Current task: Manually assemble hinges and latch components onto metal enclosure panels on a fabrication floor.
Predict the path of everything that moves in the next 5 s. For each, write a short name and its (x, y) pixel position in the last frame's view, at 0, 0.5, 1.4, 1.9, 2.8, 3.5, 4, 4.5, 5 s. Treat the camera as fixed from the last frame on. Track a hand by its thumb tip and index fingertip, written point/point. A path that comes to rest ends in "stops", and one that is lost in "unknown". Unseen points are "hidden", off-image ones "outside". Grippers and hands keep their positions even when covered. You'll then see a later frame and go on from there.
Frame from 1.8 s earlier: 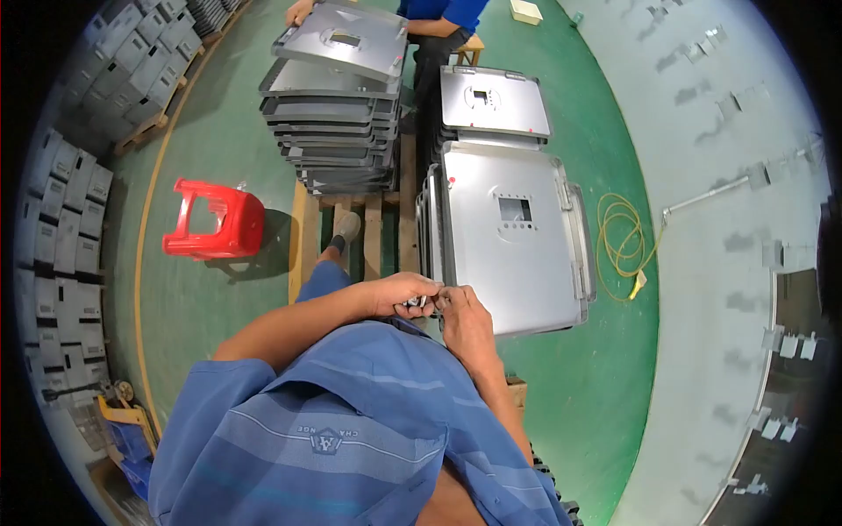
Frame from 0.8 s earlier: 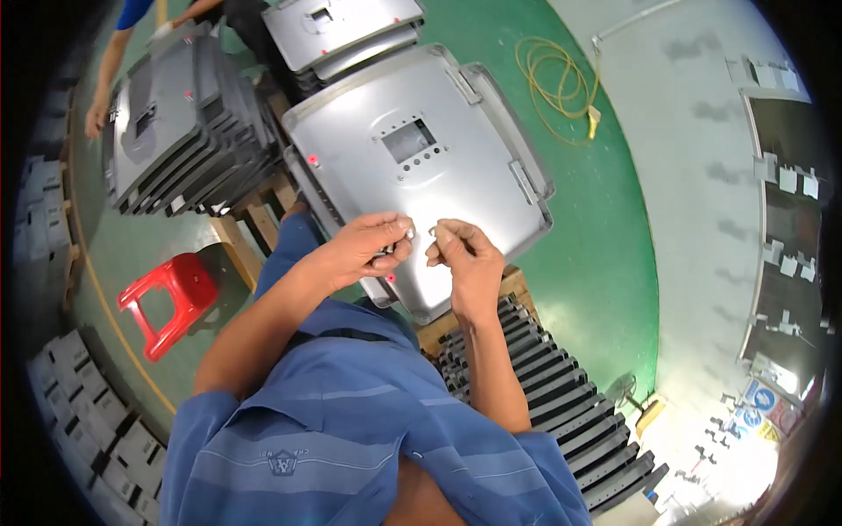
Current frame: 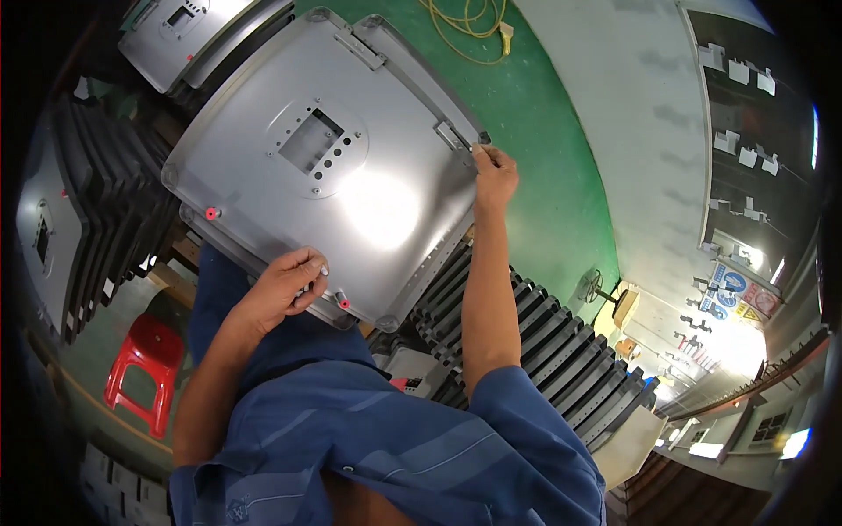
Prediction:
handful of small metal hinge pins: (311, 281) (304, 278) (328, 253) (347, 244) (343, 261) (302, 221) (251, 177) (251, 189) (247, 183)
left hand: (319, 261)/(324, 273) (312, 259)/(317, 271) (340, 224)/(346, 237) (361, 211)/(364, 220) (354, 221)/(365, 239) (294, 171)/(310, 223) (248, 127)/(285, 143) (258, 156)/(273, 162) (248, 154)/(267, 158)
right hand: (478, 147)/(481, 148) (465, 146)/(468, 149) (447, 165)/(458, 153) (380, 228)/(379, 215) (456, 144)/(457, 142) (320, 212)/(314, 199) (321, 98)/(326, 99) (378, 52)/(381, 51) (374, 50)/(382, 51)

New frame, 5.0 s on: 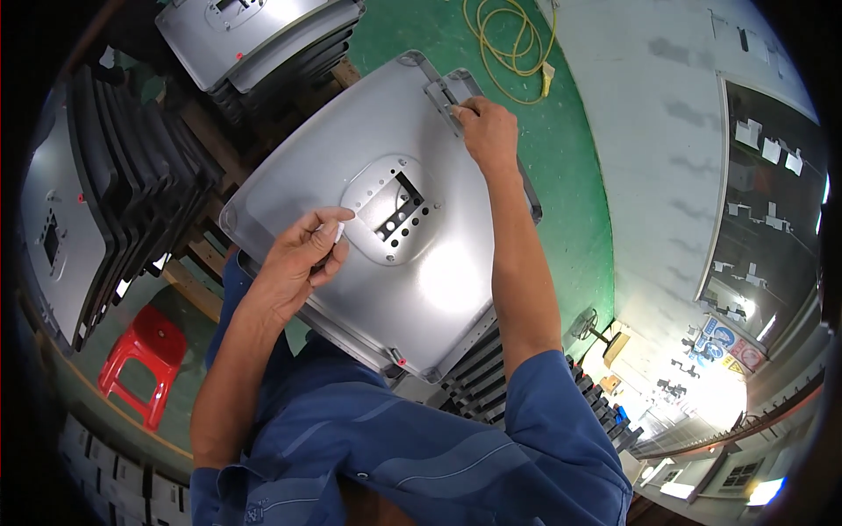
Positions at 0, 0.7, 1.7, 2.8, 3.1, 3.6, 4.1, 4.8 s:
handful of small metal hinge pins: (329, 247) (323, 243) (349, 248) (325, 250) (326, 250) (334, 251) (328, 257) (325, 301)
left hand: (334, 216)/(350, 221) (326, 204)/(340, 218) (335, 203)/(356, 214) (318, 214)/(335, 225) (317, 212)/(336, 223) (326, 214)/(348, 224) (318, 222)/(336, 233) (346, 263)/(363, 263)
right hand: (458, 108)/(463, 109) (455, 104)/(466, 113) (392, 250)/(381, 233) (457, 98)/(463, 98) (455, 96)/(461, 94) (450, 101)/(457, 100) (458, 114)/(461, 114) (484, 123)/(487, 122)

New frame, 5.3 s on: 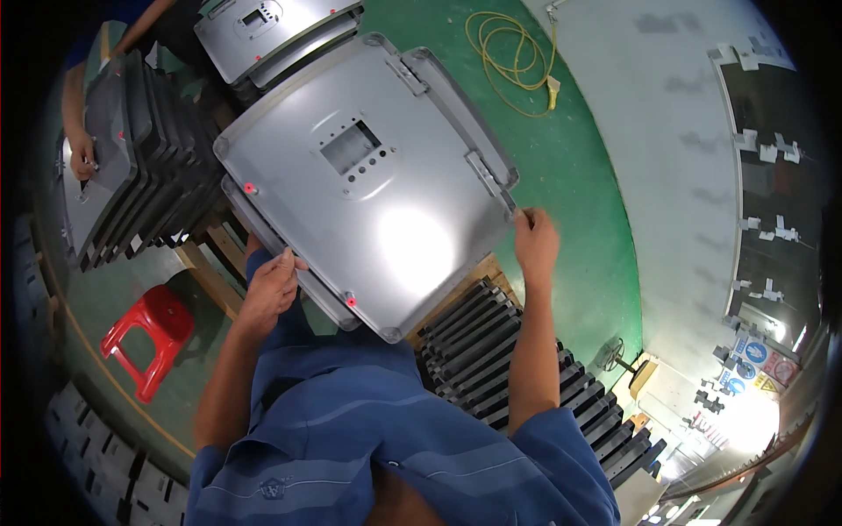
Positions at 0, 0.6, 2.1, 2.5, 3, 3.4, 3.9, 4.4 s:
grey metal enclosure panel: (371, 184) (369, 190) (253, 325) (259, 276) (250, 265) (250, 265) (255, 266) (262, 263)
left hand: (289, 249)/(302, 270) (277, 210)/(266, 239) (228, 371)/(229, 375) (270, 324)/(272, 328) (280, 306)/(285, 310) (265, 341)/(270, 344) (238, 306)/(239, 315) (234, 309)/(234, 312)
right hand: (519, 213)/(525, 214) (483, 232)/(481, 237) (308, 323)/(307, 311) (279, 220)/(277, 216) (289, 218)/(292, 213) (292, 313)/(296, 309) (312, 231)/(316, 228) (321, 237)/(324, 234)

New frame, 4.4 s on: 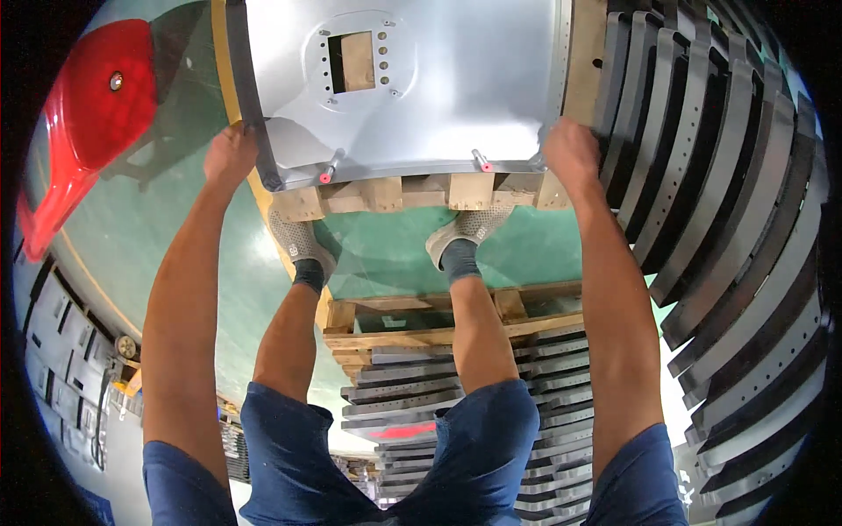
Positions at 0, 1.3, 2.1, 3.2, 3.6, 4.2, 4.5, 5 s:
grey metal enclosure panel: (397, 76) (379, 79) (380, 108) (496, 208) stops
handful of small metal hinge pins: hidden hidden hidden outside hidden hidden hidden (720, 522)
left hand: (246, 129)/(240, 133) (238, 171)/(231, 182) (253, 193)/(245, 198) unknown
right hand: (553, 133)/(555, 132) (536, 151)/(540, 151) (532, 152)/(538, 150) unknown

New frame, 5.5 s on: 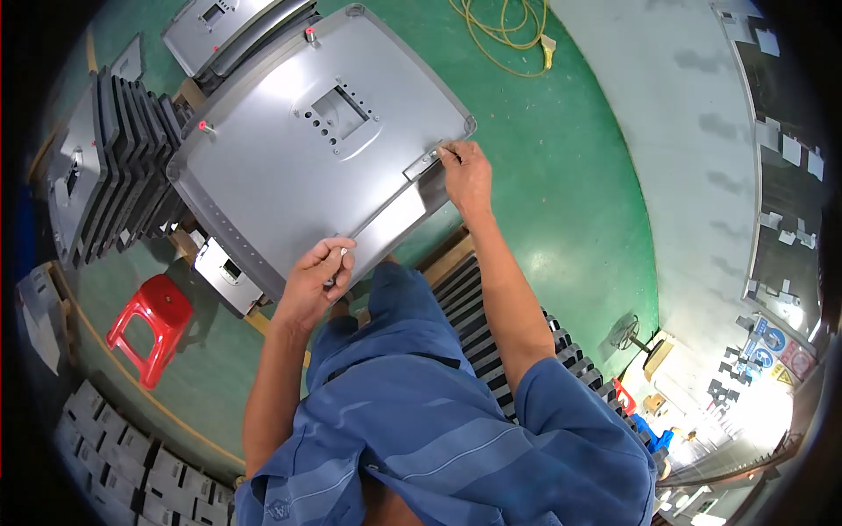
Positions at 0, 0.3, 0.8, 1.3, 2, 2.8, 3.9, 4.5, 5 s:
left hand: (338, 248)/(351, 246) (331, 257)/(343, 252) (316, 241)/(331, 264) (340, 236)/(348, 258) (353, 207)/(372, 222) (330, 232)/(353, 243) (341, 236)/(362, 239) stops
right hand: (443, 150)/(446, 146) (439, 150)/(442, 151) (410, 180)/(418, 170) (359, 260)/(363, 251) (445, 169)/(444, 166) (443, 163)/(445, 161) (429, 157)/(439, 160) (441, 154)/(451, 160) (439, 152)/(448, 159)

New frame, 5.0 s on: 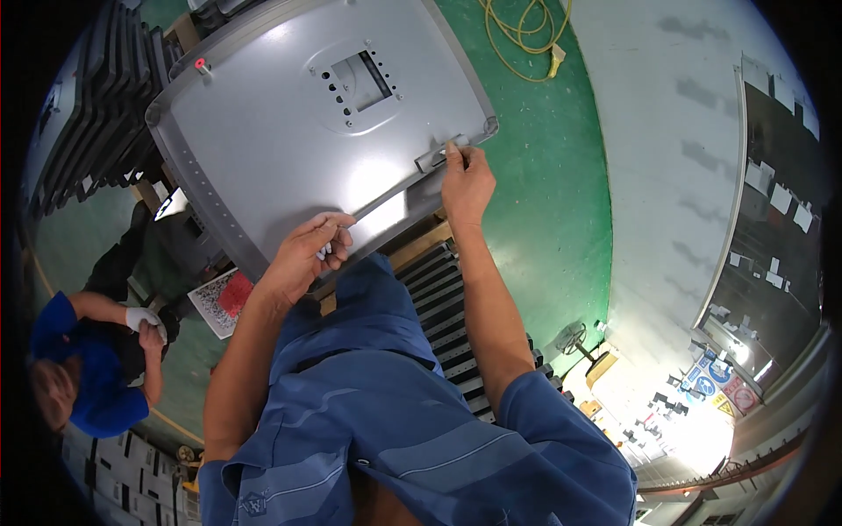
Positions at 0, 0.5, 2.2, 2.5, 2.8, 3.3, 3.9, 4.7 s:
handful of small metal hinge pins: (325, 250) (324, 251) (335, 253) (323, 265) (282, 294) (285, 300) (287, 306) (291, 309)
left hand: (334, 221)/(352, 222) (334, 222)/(352, 223) (340, 227)/(356, 228) (331, 231)/(335, 245) (291, 264)/(299, 272) (280, 280)/(285, 291) (298, 299)/(306, 281) (289, 288)/(305, 286)
right hand: (453, 145)/(458, 154) (443, 146)/(451, 150) (433, 158)/(444, 161) (436, 154)/(445, 157) (349, 242)/(354, 232) (286, 326)/(294, 307) (379, 274)/(372, 263) (353, 223)/(351, 220)

